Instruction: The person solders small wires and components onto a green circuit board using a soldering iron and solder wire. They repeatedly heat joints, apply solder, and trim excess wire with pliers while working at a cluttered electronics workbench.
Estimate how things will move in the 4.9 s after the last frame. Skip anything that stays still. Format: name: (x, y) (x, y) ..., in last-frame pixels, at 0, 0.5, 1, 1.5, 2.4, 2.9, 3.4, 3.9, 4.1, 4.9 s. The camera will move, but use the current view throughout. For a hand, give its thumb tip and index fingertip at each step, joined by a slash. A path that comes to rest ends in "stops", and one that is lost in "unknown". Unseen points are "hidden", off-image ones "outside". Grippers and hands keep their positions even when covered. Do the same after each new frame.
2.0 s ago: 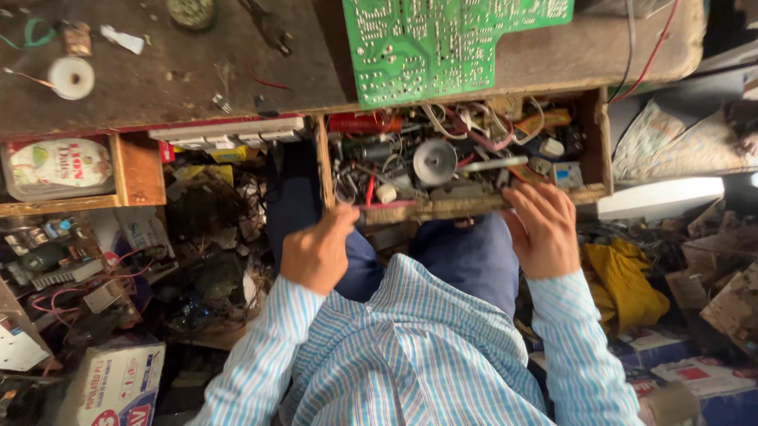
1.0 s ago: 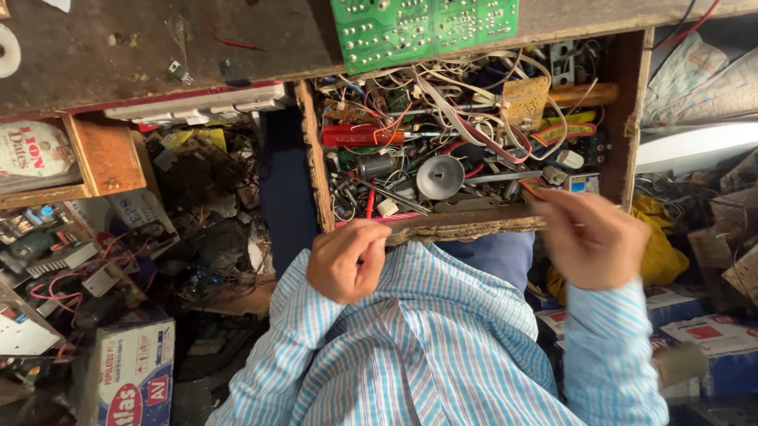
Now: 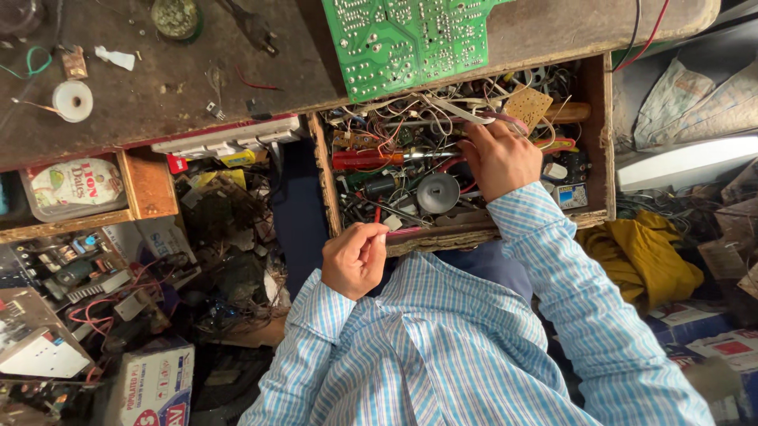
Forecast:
yellow toothbrush: hidden hidden (476, 247) (428, 185) outside (421, 49) outside (384, 49) outside (475, 26)
tan circuit board with ribbon wires: (526, 109) (536, 101) (516, 128) stops
left hand: (382, 232)/(384, 229) (381, 234)/(383, 230) (484, 267)/(481, 229) (443, 199)/(446, 186) (370, 106)/(341, 55) (371, 107)/(344, 54) (371, 113)/(343, 62) (372, 114)/(343, 60) stops
right hand: (461, 143)/(469, 129) (475, 143)/(472, 135) (479, 264)/(470, 226) (467, 221)/(450, 212) (483, 54)/(495, 8) (461, 92)/(461, 56) (455, 56)/(454, 24) (443, 81)/(432, 54) (450, 80)/(450, 46) (479, 83)/(479, 60)

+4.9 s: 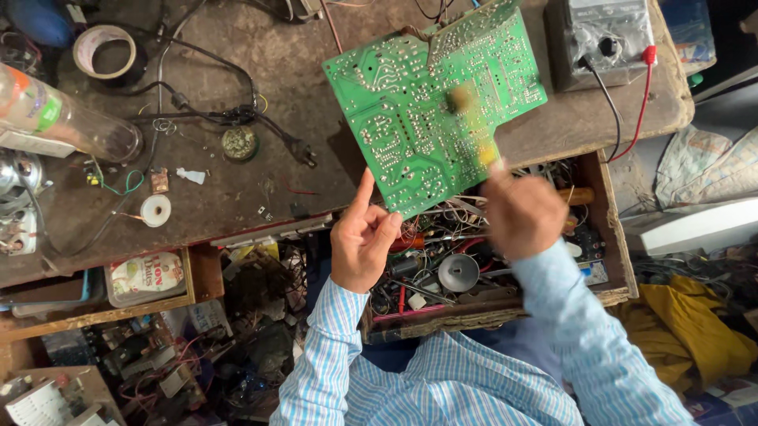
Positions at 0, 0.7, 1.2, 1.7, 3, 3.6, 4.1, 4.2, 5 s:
yellow toothbrush: (478, 136) (548, 278) (505, 288) stops
short red wire: (303, 192) (303, 192) (303, 192) (303, 192) (425, 290) (411, 268) (405, 261) (406, 261) (419, 301)
left hand: (393, 217)/(366, 170) (326, 268)/(329, 267) outside outside (400, 284)/(408, 279) (404, 287)/(404, 272) (399, 284)/(395, 267) (400, 285)/(397, 269) (418, 315)/(411, 308)
right hand: (485, 186)/(483, 171) (592, 288)/(581, 277) (538, 404)/(533, 398) outside (426, 319)/(421, 304) (501, 321)/(472, 268) unknown

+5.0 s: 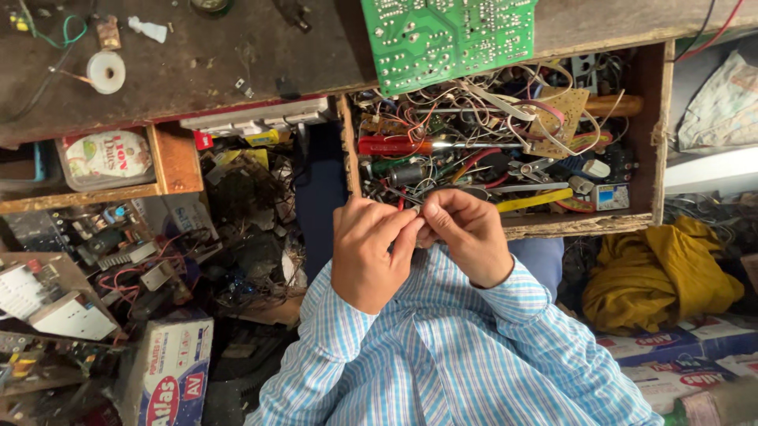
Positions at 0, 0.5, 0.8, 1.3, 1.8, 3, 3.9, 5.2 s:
wooden tool drawer: (507, 148) (507, 148) (507, 156) (507, 97) stops
short red wire: (419, 212) (363, 210) (340, 190) (282, 202) (185, 81) (197, 119) (430, 154) (479, 131)
yellow soldering iron: hidden hidden hidden hidden hidden hidden (671, 234) (554, 228)
left hand: (420, 221)/(413, 212) (360, 211)/(355, 210) (340, 197)/(334, 195) (282, 208)/(276, 207) (162, 94)/(154, 89) (185, 121)/(177, 116) (426, 157)/(421, 152) (475, 135)/(469, 135)
right hand: (432, 208)/(424, 212) (508, 252)/(507, 259) (517, 234)/(526, 233) (490, 125)/(484, 130) (405, 90)/(407, 93) (433, 77)/(433, 85) (666, 290)/(640, 256) (558, 244)/(575, 228)

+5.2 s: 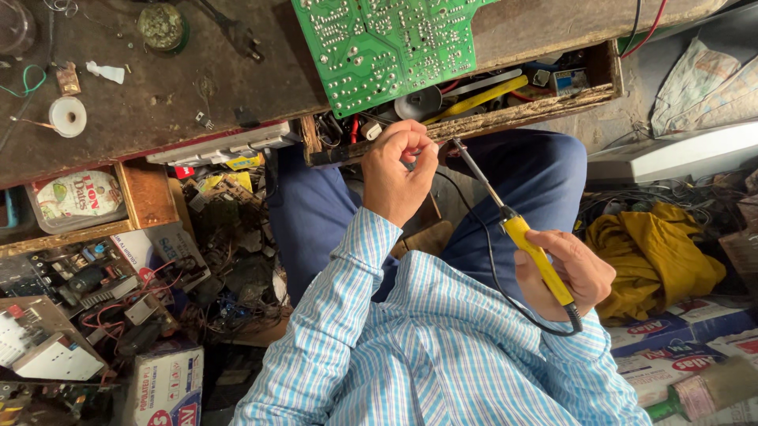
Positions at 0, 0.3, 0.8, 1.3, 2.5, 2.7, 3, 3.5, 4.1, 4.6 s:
yellow soldering iron: (518, 231) (510, 230) (512, 227) (535, 225) (508, 229) (508, 229) (520, 226) (520, 232) (508, 230) (529, 225)
right hand: (523, 246)/(536, 229) (516, 245)/(528, 228) (517, 245)/(530, 227) (537, 240)/(555, 225) (511, 245)/(525, 228) (512, 244)/(526, 228) (526, 242)/(540, 227) (525, 246)/(539, 232) (511, 244)/(525, 228) (536, 239)/(549, 226)

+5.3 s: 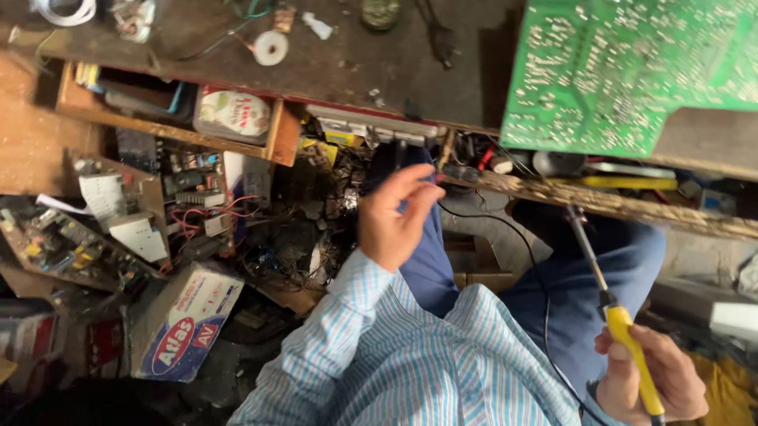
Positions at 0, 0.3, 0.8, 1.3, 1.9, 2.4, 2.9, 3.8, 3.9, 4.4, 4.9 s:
short red wire: (436, 179) (357, 130) (398, 100) (424, 106) (370, 106) (379, 126) (489, 199) (343, 72) stops
yellow soldering iron: (617, 317) (553, 279) (527, 247) (540, 246) (552, 248) (695, 309) outside hidden hidden hidden hidden
tiny metal component: (377, 98) (377, 98) (374, 90) (414, 94) (405, 98) stops
left hand: (437, 188)/(433, 175) (347, 130)/(341, 122) (387, 100)/(380, 90) (411, 106)/(410, 97) (362, 100)/(355, 94) (377, 126)/(372, 121) (487, 203)/(484, 197) (374, 188)/(373, 172) (369, 212)/(370, 203) (371, 199)/(370, 196) (450, 255)/(448, 250)
right hand: (625, 341)/(637, 331) (566, 302)/(579, 284) (538, 263)/(551, 248) (553, 263)/(567, 248) (572, 275)/(585, 256) (668, 339)/(660, 309) (698, 375)/(743, 364) (543, 178)/(555, 172) (512, 187)/(523, 183) (522, 180)/(534, 176) (571, 208)/(565, 207)

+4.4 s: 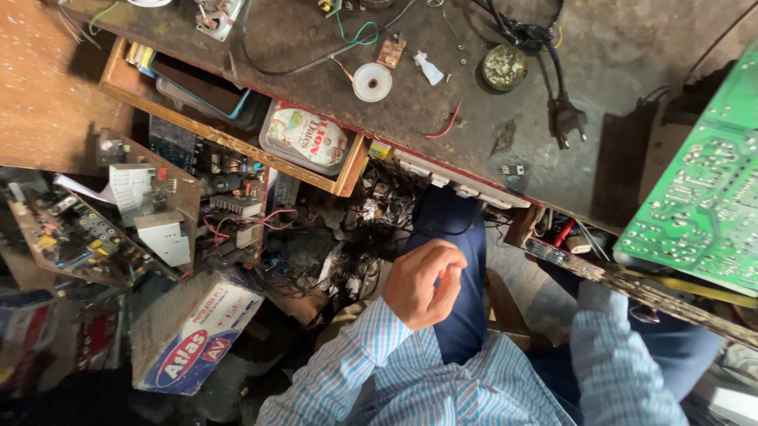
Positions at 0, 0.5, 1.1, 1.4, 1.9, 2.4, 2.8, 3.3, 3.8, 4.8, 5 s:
wooden tool drawer: (646, 282) (646, 282) (646, 282) (646, 282) (646, 282) (646, 282) (646, 282) (646, 282) (646, 282) (650, 305) (638, 318)
small module with green wire: (348, 24) (348, 24) (348, 24) (345, 29) (338, 41) (329, 57) (509, 394) (595, 394) (594, 394) (469, 365) (477, 333)
left hand: (454, 269)/(455, 266) (532, 347)/(532, 342) (413, 160)/(412, 166) (383, 44)/(367, 26) unknown
right hand: (574, 246)/(585, 243) (640, 301)/(628, 295) (626, 302)/(620, 306) (609, 329)/(616, 333) (594, 303)/(598, 309) (588, 306)/(594, 314) (577, 363)/(565, 336) (602, 379)/(611, 379) (599, 380)/(618, 380) (592, 373)/(597, 362) (580, 412)/(587, 400)

